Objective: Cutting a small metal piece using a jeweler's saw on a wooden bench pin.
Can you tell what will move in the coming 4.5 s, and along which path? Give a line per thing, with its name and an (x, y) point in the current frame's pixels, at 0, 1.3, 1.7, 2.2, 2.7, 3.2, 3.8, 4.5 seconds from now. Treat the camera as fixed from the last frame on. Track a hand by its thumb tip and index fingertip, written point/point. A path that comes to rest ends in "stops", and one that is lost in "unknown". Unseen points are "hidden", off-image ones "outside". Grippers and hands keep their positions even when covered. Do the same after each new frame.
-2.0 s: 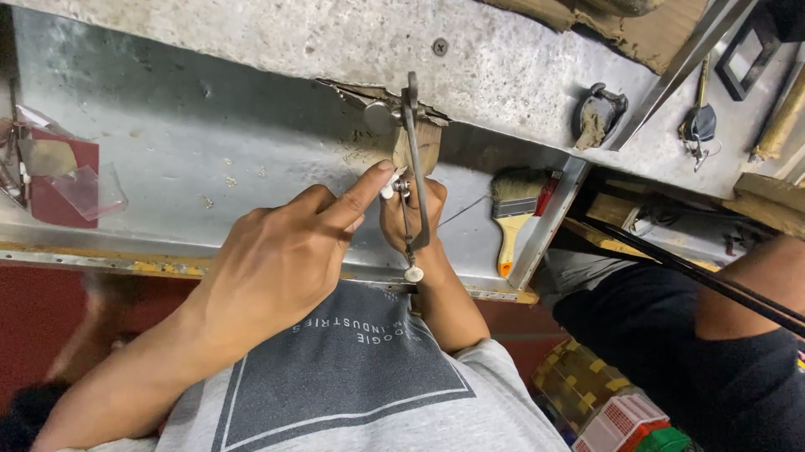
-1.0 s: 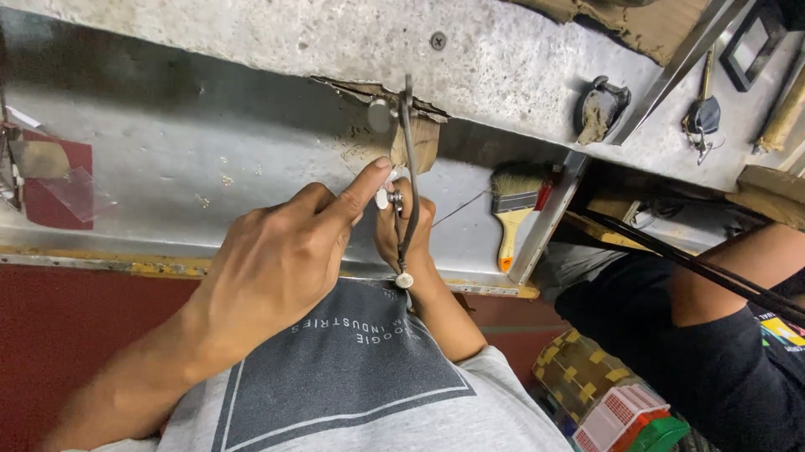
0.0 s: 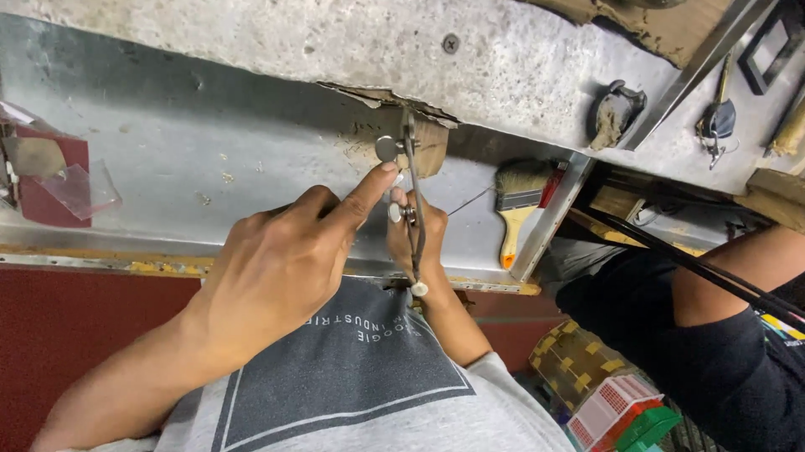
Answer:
jeweler's saw: (414, 195) (409, 208) (410, 203) (420, 204) (418, 198) (405, 177) (410, 185) (406, 203)
right hand: (397, 199)/(409, 223) (401, 195)/(411, 217) (400, 194)/(393, 197) (407, 190)/(412, 217) (405, 194)/(414, 212) (395, 188)/(417, 210) (396, 186)/(430, 198) (391, 201)/(394, 218)

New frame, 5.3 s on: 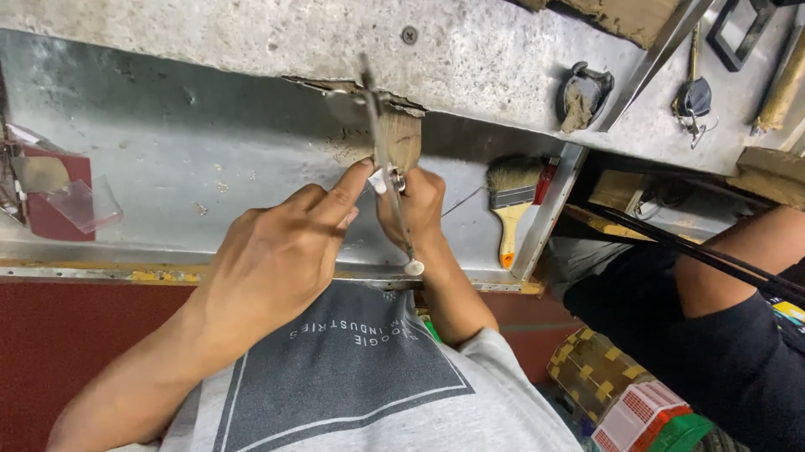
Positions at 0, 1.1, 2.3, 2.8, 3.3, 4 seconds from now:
jeweler's saw: (386, 169) (394, 191) (579, 307) (396, 194) (413, 182) (402, 185)
small silver metal piece: (375, 178) (378, 172) (393, 224) (381, 179) stops
left hand: (335, 223)/(362, 163) (342, 221)/(364, 160) (342, 264)/(379, 212) (352, 224)/(369, 168) (345, 226)/(365, 165) (337, 223)/(365, 165)
right hand: (384, 174)/(403, 195) (392, 188)/(404, 202) (396, 226)/(398, 207) (392, 184)/(391, 197) (388, 171)/(381, 176) (402, 175)/(398, 191)

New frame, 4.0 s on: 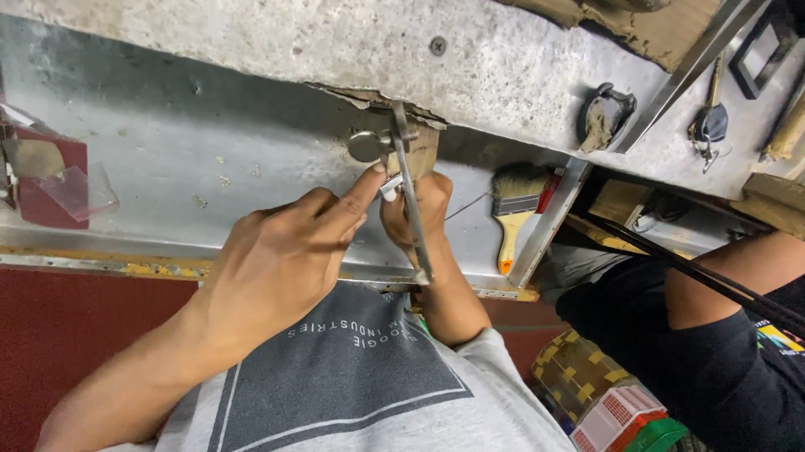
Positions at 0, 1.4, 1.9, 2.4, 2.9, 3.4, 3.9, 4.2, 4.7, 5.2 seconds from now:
jeweler's saw: (407, 188) (399, 187) (404, 203) (409, 212) (410, 215) (400, 188) (378, 169) (406, 202) (394, 180) (385, 164)
right hand: (408, 179)/(403, 195) (408, 193)/(408, 207) (406, 206)/(400, 212) (404, 215)/(399, 219) (401, 213)/(397, 216) (406, 197)/(395, 203) (410, 181)/(416, 192) (401, 207)/(408, 223) (402, 197)/(397, 202) (401, 189)/(400, 198)

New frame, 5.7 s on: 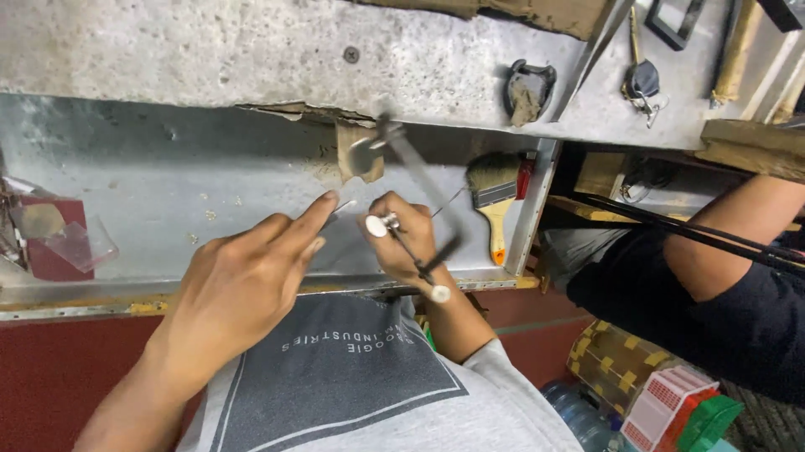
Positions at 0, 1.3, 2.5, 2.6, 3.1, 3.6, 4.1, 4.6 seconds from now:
jeweler's saw: (409, 201) (556, 191) (508, 232) (517, 230) (554, 221) (430, 198) (365, 199) (360, 192)
small silver metal piece: (343, 207) (330, 208) (365, 246) (368, 246) (370, 240) (351, 177) stops
left hand: (310, 250)/(329, 199) (308, 253)/(316, 201) (330, 282)/(353, 238) (330, 282)/(353, 236) (330, 278)/(354, 231) (312, 237)/(332, 173) (301, 239)/(339, 173) (299, 234)/(337, 172)
right hand: (361, 216)/(377, 229) (479, 209)/(454, 220) (377, 242)/(376, 233) (378, 243)/(382, 235) (377, 240)/(393, 230) (386, 223)/(382, 212) (378, 215)/(374, 207) (373, 215)/(371, 202)

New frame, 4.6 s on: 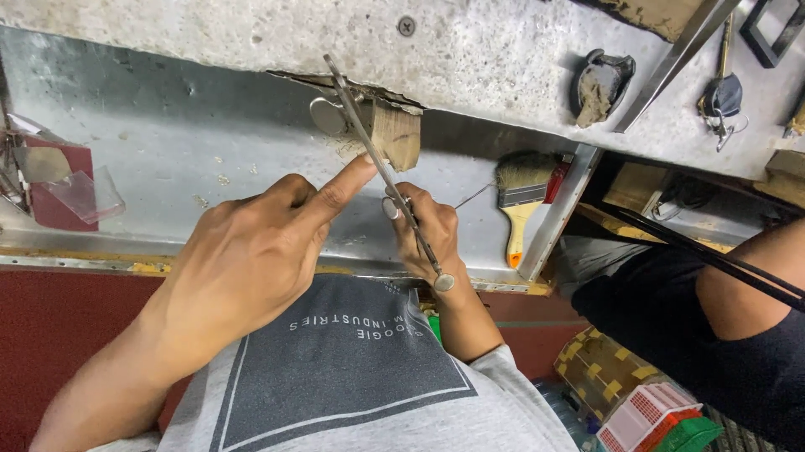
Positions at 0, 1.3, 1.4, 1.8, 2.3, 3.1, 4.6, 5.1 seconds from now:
jeweler's saw: (384, 180) (362, 166) (362, 166) (381, 181) (380, 180) (364, 191) (401, 199) (392, 195)
right hand: (395, 207)/(394, 191) (391, 191)/(386, 188) (393, 191)/(392, 188) (402, 203)/(394, 196) (398, 185)/(388, 163) (394, 179)/(387, 162) (398, 199)/(409, 212) (391, 184)/(395, 192)

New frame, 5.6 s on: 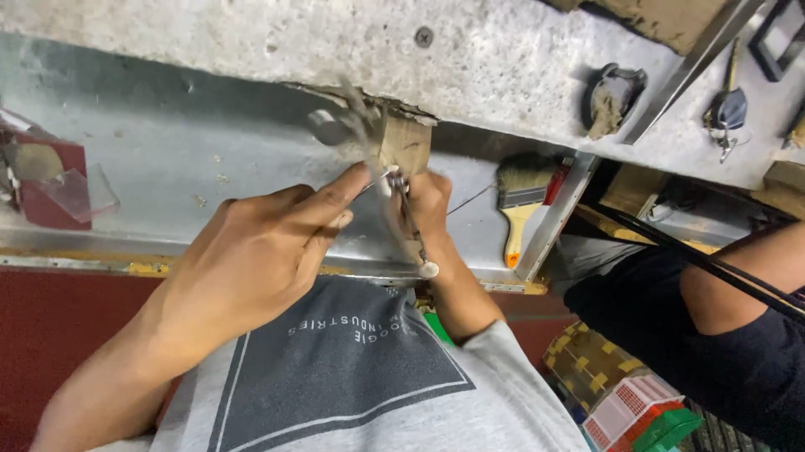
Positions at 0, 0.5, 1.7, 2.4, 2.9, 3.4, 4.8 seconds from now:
jeweler's saw: (384, 182) (377, 183) (397, 199) (406, 203) (437, 187) (446, 189) (498, 236)
small silver metal piece: (381, 176) (382, 174) (383, 193) (382, 188) (384, 190) (388, 186) (388, 199)
left hand: (319, 229)/(365, 169) (315, 231)/(365, 174) (334, 246)/(367, 185) (345, 235)/(368, 181) (322, 236)/(367, 177) (329, 233)/(372, 173) (335, 247)/(371, 190)
right hand: (403, 178)/(412, 198) (404, 179)/(403, 190) (398, 198)/(396, 203) (385, 206)/(390, 201) (397, 179)/(401, 197) (395, 186)/(396, 207) (390, 212)/(419, 235)

